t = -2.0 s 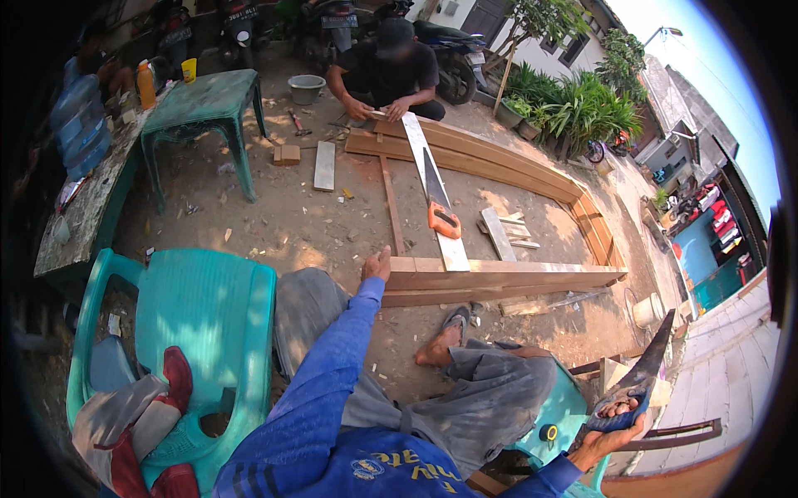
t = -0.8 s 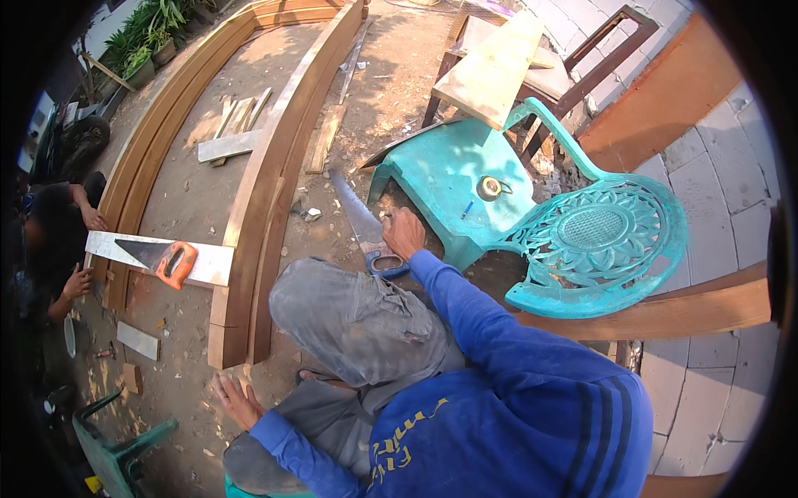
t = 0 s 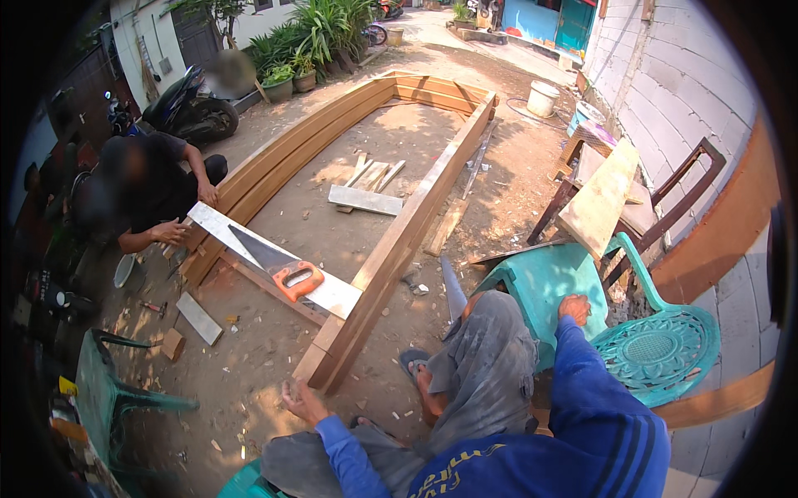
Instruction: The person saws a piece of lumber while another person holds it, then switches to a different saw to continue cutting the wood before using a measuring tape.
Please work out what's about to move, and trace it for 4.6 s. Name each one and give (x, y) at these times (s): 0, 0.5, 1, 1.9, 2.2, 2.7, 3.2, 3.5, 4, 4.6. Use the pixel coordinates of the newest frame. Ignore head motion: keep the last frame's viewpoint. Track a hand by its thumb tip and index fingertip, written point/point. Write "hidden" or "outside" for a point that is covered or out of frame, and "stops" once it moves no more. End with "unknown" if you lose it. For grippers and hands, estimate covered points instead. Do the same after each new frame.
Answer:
yellow and black tape measure: (560, 298) (531, 277) (489, 249) (323, 391) (300, 470) outside (210, 468) (113, 373) (93, 356) (85, 316)
left hand: (297, 378)/(286, 378) (291, 379)/(274, 379) (282, 374)/(274, 365) (326, 384)/(336, 383) (304, 444)/(321, 449) outside (245, 451)/(251, 472) (150, 369)/(171, 399) (113, 357)/(135, 383) (110, 310)/(127, 340)
right hand: (572, 296)/(578, 299) (563, 300)/(575, 295) (494, 250)/(506, 242) (314, 360)/(336, 350) (386, 341)/(417, 340) (489, 307)/(520, 316) (438, 270)/(482, 286) (389, 275)/(449, 295) (314, 255)/(323, 274) (144, 171)/(159, 164)

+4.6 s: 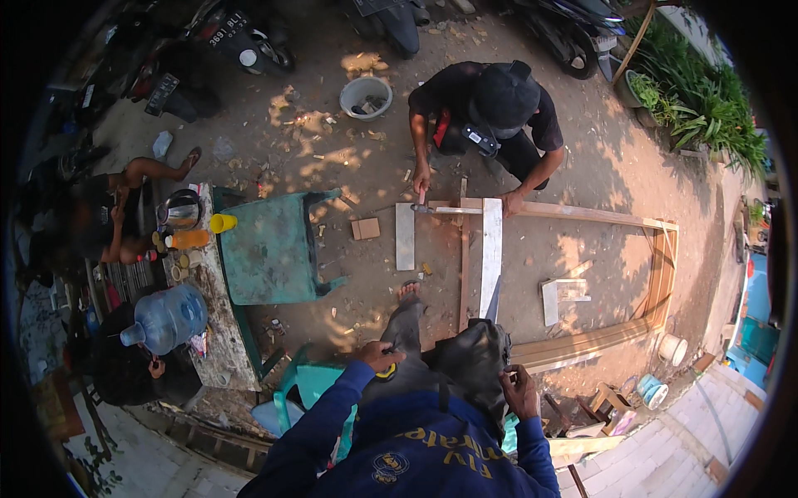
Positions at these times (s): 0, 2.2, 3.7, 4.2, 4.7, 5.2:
yellow and black tape measure: (387, 367) (364, 369) (578, 320) (606, 341) (632, 303) (634, 330)
left hand: (402, 356)/(389, 349) (370, 366)/(373, 365) (584, 302)/(580, 307) (609, 288)/(604, 293) (647, 267)/(636, 269) (614, 239)/(597, 227)
right hand: (502, 375)/(510, 372) (487, 373)/(486, 377) (598, 311)/(591, 304) (621, 328)/(610, 331) (643, 287)/(633, 291) (644, 316)/(634, 323)

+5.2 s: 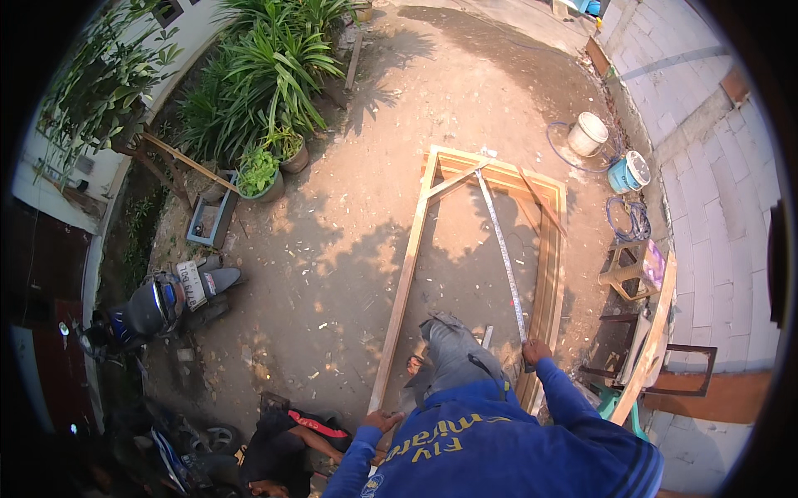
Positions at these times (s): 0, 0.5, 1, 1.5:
yellow and black tape measure: (529, 361) (499, 340) (465, 386) (387, 359)
left hand: (398, 415)/(385, 415) (370, 338)/(363, 343) (351, 274)/(342, 284) (318, 234)/(315, 234)
right hand: (519, 340)/(523, 346) (495, 327)/(497, 330) (470, 367)/(471, 378) (405, 342)/(399, 354)

